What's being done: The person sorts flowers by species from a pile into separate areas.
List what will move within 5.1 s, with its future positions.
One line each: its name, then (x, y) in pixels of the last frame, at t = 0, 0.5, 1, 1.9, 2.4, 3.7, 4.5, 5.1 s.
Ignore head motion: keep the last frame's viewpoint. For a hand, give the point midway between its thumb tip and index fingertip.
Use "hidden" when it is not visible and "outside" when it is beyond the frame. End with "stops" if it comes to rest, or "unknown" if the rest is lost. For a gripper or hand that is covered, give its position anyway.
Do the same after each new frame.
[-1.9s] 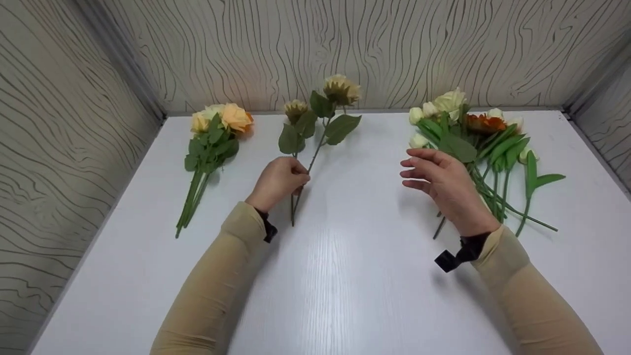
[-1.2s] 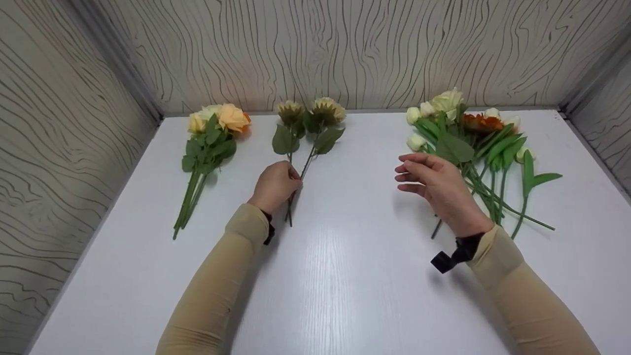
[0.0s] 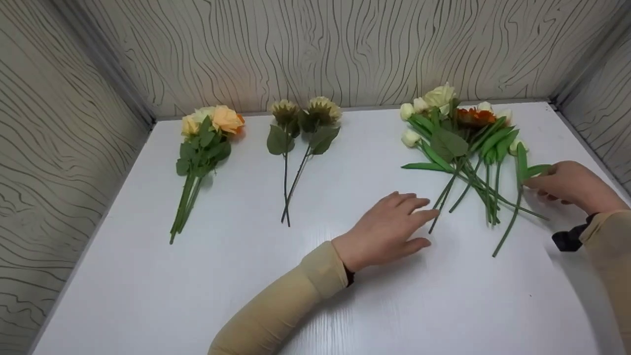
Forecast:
white tulip with curved stem: (521, 184) (526, 185) (486, 168) (405, 132) (400, 136) (377, 152) stops
left hand: (439, 235) (456, 249) (443, 233) (403, 201) (403, 201) (371, 186) (421, 218) (461, 250)
right hand: (535, 196) (537, 211) unknown

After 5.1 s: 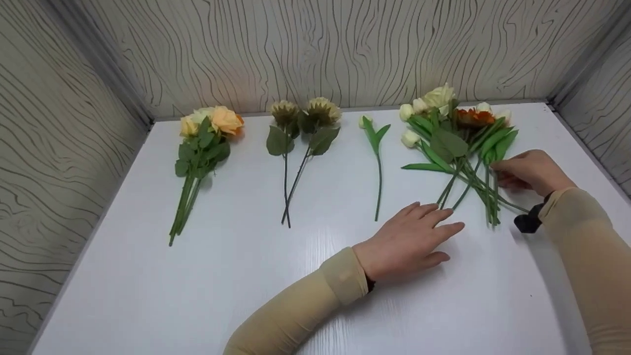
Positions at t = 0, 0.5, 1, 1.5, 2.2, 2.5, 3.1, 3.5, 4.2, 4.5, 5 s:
yellow tulip: (497, 162) (527, 160) (455, 135) (418, 136) (415, 142) (396, 151) (373, 153) stops
left hand: (462, 250) (455, 240) (425, 202) (411, 197) (410, 196) (396, 191) (377, 186) (377, 186) (419, 200) (457, 234) (464, 246)
right hand: (498, 181) (522, 176) (455, 152) (418, 155) (416, 160) (415, 156) (417, 156) (416, 158) (491, 154) (497, 173) (492, 184)

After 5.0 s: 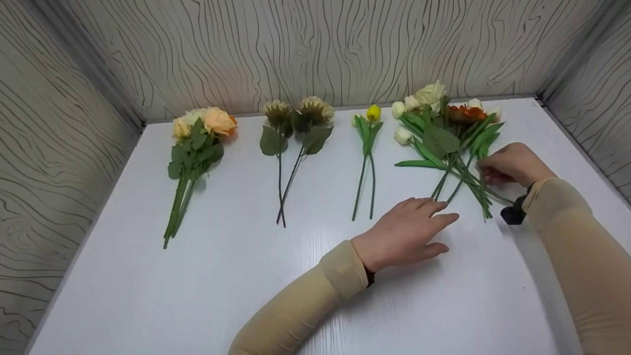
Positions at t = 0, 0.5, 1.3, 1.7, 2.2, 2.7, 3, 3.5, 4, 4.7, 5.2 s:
white tulip with straight stem: (481, 156) (516, 159) (547, 136) (446, 126) (409, 121) (404, 126) (401, 129) (384, 140) (375, 149) stops
left hand: (458, 241) (456, 239) (438, 221) (421, 196) (407, 191) (404, 188) (403, 191) (367, 167) (368, 169) (402, 195) (428, 225)
right hand: (484, 179) (515, 181) (539, 154) (448, 144) (415, 145) (407, 151) (406, 152) (392, 158) (385, 167) (441, 153) (454, 167)

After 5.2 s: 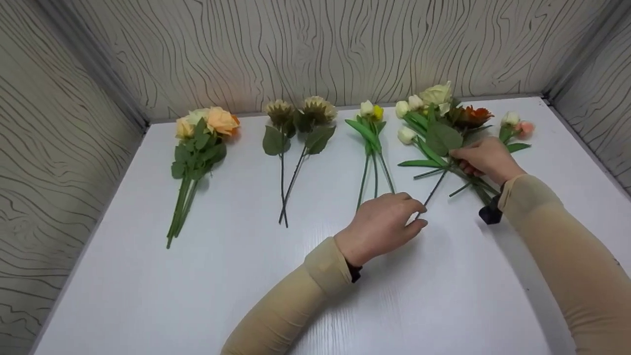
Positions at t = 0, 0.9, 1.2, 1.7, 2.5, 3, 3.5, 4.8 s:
orange sunflower: (456, 146) (467, 117) (415, 108) (404, 118) (404, 120) (351, 121) (295, 136) (294, 138)
left hand: (431, 226) (414, 204) (404, 193) (400, 197) (401, 194) (349, 183) (304, 182) (391, 193)
right hand: (458, 168) (465, 141) (421, 140) (407, 147) (405, 148) (395, 154) (388, 161) (449, 153)

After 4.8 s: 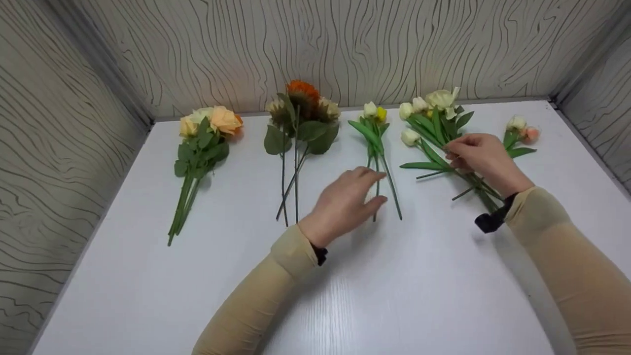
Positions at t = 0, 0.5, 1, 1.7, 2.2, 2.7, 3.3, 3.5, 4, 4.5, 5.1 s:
pink and white tulip: (509, 143) (509, 143) (494, 148) (450, 123) (387, 119) (388, 125) (392, 125) (390, 125) (392, 143) (384, 153) (388, 150)
left hand: (392, 195) (447, 240) (442, 236) (409, 191) (396, 183) (395, 187) (396, 191) (395, 191) (385, 183) (388, 186) (397, 195)
right hand: (452, 156) (490, 171) (499, 168) (459, 139) (406, 145) (403, 150) (403, 151) (401, 153) (403, 161) (396, 167) (417, 164)

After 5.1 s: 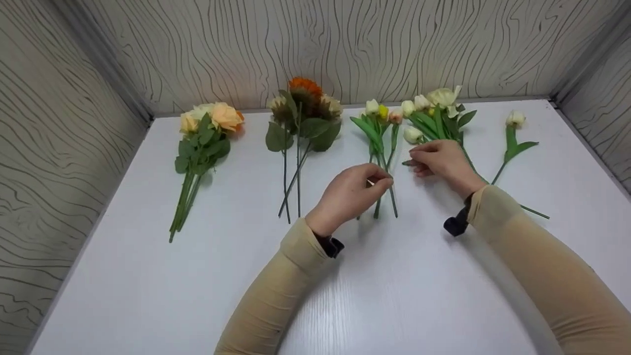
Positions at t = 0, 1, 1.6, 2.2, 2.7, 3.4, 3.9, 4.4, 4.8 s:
blush white tulip with spread leaves: (505, 162) (507, 158) (451, 118) (412, 119) (412, 123) (409, 126) (417, 122) (394, 145) (395, 148)
left hand: (400, 192) (450, 243) (409, 192) (401, 192) (401, 196) (401, 197) (396, 189) (385, 176) (388, 179)
right hand: (419, 162) (508, 174) (447, 142) (407, 151) (406, 152) (407, 152) (414, 149) (399, 162) (400, 163)

